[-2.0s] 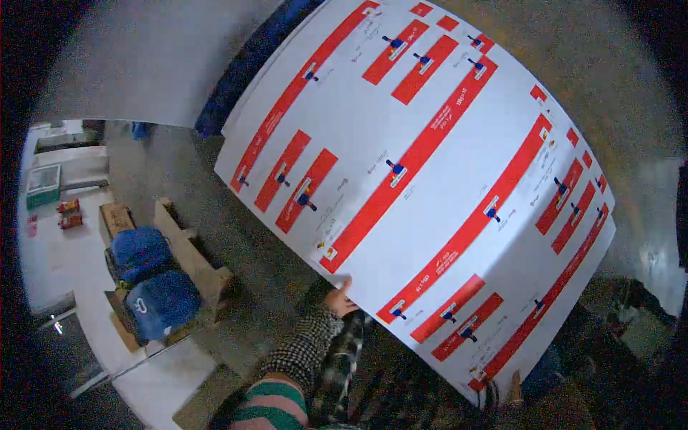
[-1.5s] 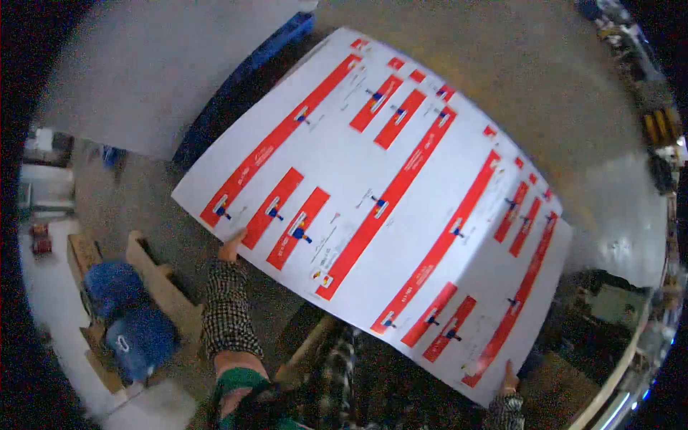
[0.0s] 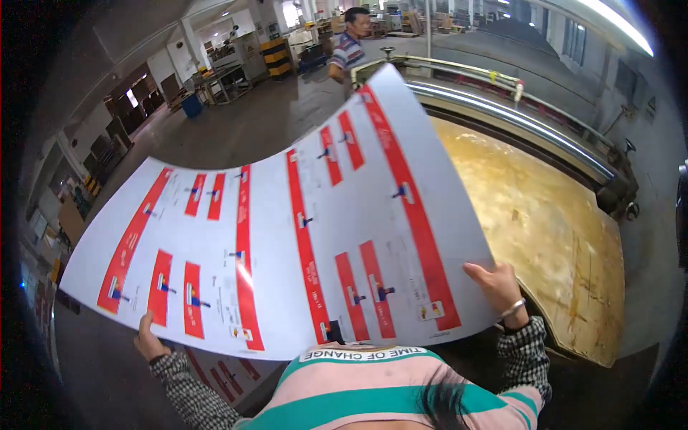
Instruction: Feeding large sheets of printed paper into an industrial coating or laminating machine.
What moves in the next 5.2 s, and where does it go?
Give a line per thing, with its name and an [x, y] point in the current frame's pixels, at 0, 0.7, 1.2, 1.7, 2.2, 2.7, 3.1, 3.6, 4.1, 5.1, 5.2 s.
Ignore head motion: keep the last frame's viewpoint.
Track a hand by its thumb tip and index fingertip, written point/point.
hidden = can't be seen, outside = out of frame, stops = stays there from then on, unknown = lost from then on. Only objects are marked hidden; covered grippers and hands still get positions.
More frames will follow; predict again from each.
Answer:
stack of red and white printed sheets: [274, 247] [277, 276] [240, 270] [183, 251] [201, 269] [284, 278] [299, 283] [230, 289] [225, 286] [347, 286] [346, 284]
left hand: [153, 312]/[154, 309] [204, 278]/[211, 277] [208, 286]/[215, 286] [210, 287]/[221, 291] [207, 285]/[219, 289] [211, 300]/[231, 305] [187, 278]/[202, 277] [177, 233]/[177, 234] [158, 218]/[156, 221] [242, 341]/[259, 344] [242, 340]/[258, 342]
right hand: [471, 263]/[472, 268] [580, 413]/outside [392, 273]/[411, 263] [242, 269]/[248, 261] [205, 333]/[208, 336] outside outside unknown

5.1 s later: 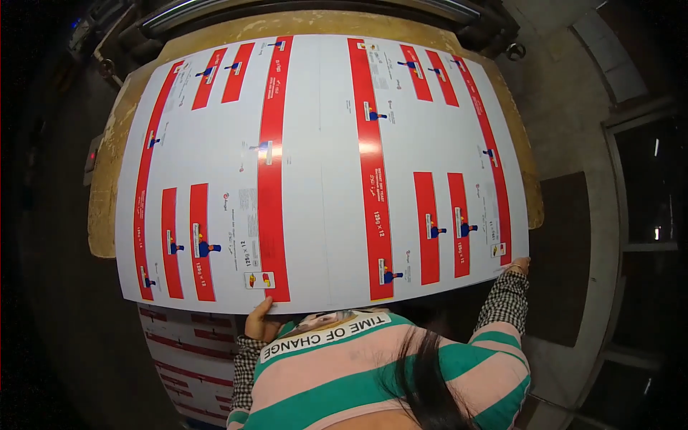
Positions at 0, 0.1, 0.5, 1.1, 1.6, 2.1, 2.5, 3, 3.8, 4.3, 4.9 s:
stack of red and white printed sheets: [320, 161] [322, 158] [314, 174] [317, 194] [318, 185] [277, 271] [280, 353] stops
red and white printed sheet: hidden hidden hidden hidden hidden [305, 179] [294, 169] [316, 114] hidden hidden hidden
red and white printed sheet: hidden hidden hidden hidden hidden hidden hidden hidden [309, 216] [286, 112] hidden
left hand: [269, 298]/[277, 285] [267, 297]/[275, 284] [269, 291]/[273, 274] [268, 288]/[272, 272] [268, 291]/[270, 278] [278, 285]/[279, 276] [280, 279]/[287, 270] [272, 286]/[278, 277] [270, 289]/[273, 275] [280, 291]/[282, 279] [275, 290]/[279, 277]
right hand: [525, 256]/[521, 265] [528, 256]/[521, 264] [533, 247]/[520, 254] [527, 247]/[517, 256] [525, 244]/[514, 257] [329, 286]/[323, 242] [328, 288]/[325, 280] [317, 229]/[323, 207] [329, 291]/[319, 277] [322, 291]/[303, 255] [329, 292]/[321, 279]

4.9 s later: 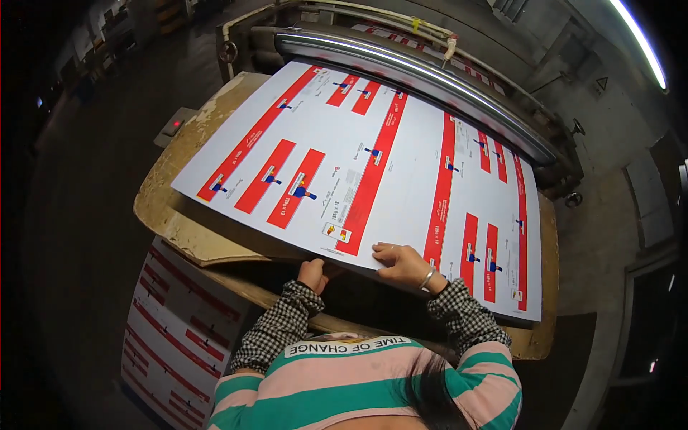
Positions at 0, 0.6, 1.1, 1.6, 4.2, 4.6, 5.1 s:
red and white printed sheet: [403, 172] [426, 114] hidden hidden hidden hidden hidden
red and white printed sheet: hidden [405, 182] [405, 166] [425, 119] hidden hidden hidden
red and white printed sheet: hidden hidden hidden hidden [402, 175] [407, 135] hidden
right hand: [381, 265]/[378, 254] [378, 267]/[370, 250] [381, 261]/[378, 252] [379, 265]/[376, 246] [382, 259]/[380, 249] [369, 278]/[367, 239] [384, 271]/[378, 260]

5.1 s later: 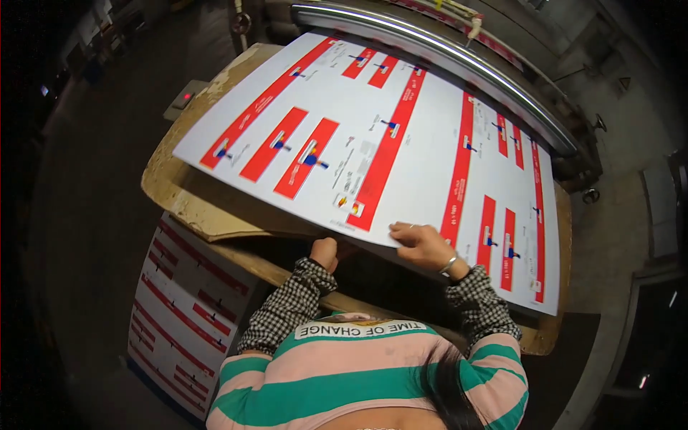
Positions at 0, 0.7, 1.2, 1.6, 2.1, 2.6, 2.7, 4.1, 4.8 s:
red and white printed sheet: [419, 150] [440, 96] hidden hidden hidden hidden hidden hidden hidden
red and white printed sheet: hidden [421, 161] [423, 150] [441, 109] hidden hidden hidden hidden hidden
red and white printed sheet: hidden hidden hidden hidden [462, 140] [455, 97] [455, 97] hidden hidden
right hand: [402, 249]/[396, 237] [402, 244]/[395, 219] [397, 244]/[390, 233] [382, 261]/[377, 222] [399, 249]/[391, 235] [380, 250]/[381, 207] [390, 262]/[383, 223] [409, 231]/[403, 225] [402, 252]/[399, 245]

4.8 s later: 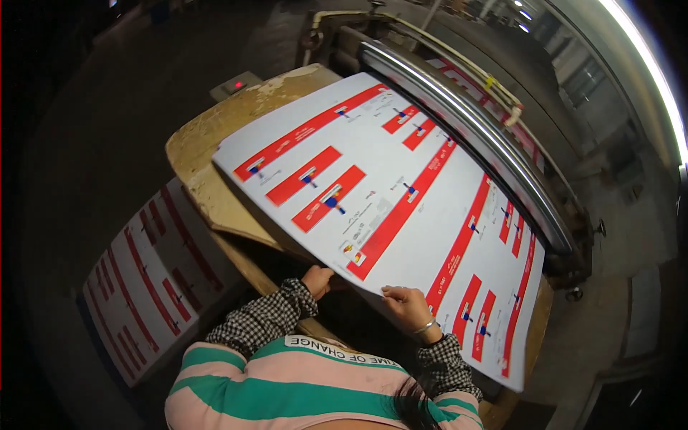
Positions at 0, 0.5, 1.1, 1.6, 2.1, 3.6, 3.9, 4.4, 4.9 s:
red and white printed sheet: [430, 210] [379, 271] hidden hidden hidden hidden hidden hidden hidden
red and white printed sheet: hidden hidden [344, 327] [382, 283] hidden hidden hidden hidden hidden
red and white printed sheet: hidden hidden hidden hidden hidden [380, 271] [422, 258] hidden hidden
red and white printed sheet: hidden hidden hidden hidden hidden hidden [365, 304] [399, 316] [443, 254]
left hand: [338, 269]/[344, 268] [294, 334]/[293, 336] [301, 327]/[298, 322] [300, 337]/[305, 322] [292, 329]/[293, 334] [307, 334]/[308, 324] [298, 352]/[307, 346] [285, 347]/[296, 343] [289, 352]/[296, 347]
right hand: [387, 299]/[386, 293] [328, 364]/[330, 333] [346, 362]/[346, 347] [332, 358]/[339, 334] [346, 364]/[347, 351] [352, 323]/[362, 306] [328, 370]/[328, 343] [330, 384]/[328, 364] [320, 371]/[326, 342]

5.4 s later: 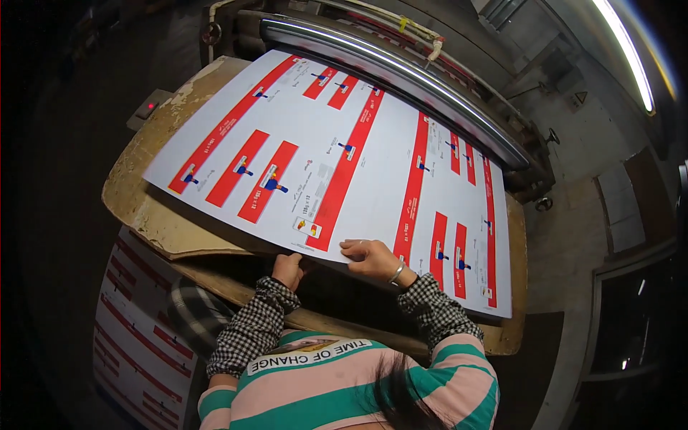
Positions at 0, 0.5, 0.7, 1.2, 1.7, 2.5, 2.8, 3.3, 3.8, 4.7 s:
red and white printed sheet: [376, 172] [386, 129] hidden hidden hidden hidden hidden hidden hidden hidden
red and white printed sheet: hidden hidden [360, 170] [370, 162] [387, 111] hidden hidden hidden hidden hidden
red and white printed sheet: hidden hidden hidden hidden [372, 172] [384, 142] [384, 142] hidden hidden hidden
red and white printed sheet: hidden hidden hidden hidden hidden hidden [371, 170] [385, 177] hidden hidden
left hand: [301, 252]/[307, 244] [316, 253]/[317, 243] [311, 251]/[315, 246] [305, 246]/[311, 243] [313, 252]/[316, 245] [311, 246]/[315, 241] [314, 256]/[318, 246] [305, 245]/[309, 240] [292, 249]/[299, 238] [300, 248]/[302, 242]
right hand: [352, 261]/[344, 248] [352, 274]/[344, 230] [369, 245]/[360, 235] [357, 247]/[352, 237] [362, 252]/[353, 234] [347, 248]/[349, 221] [364, 252]/[353, 239] [345, 268]/[349, 262] [348, 259]/[351, 260] [359, 255]/[350, 242]

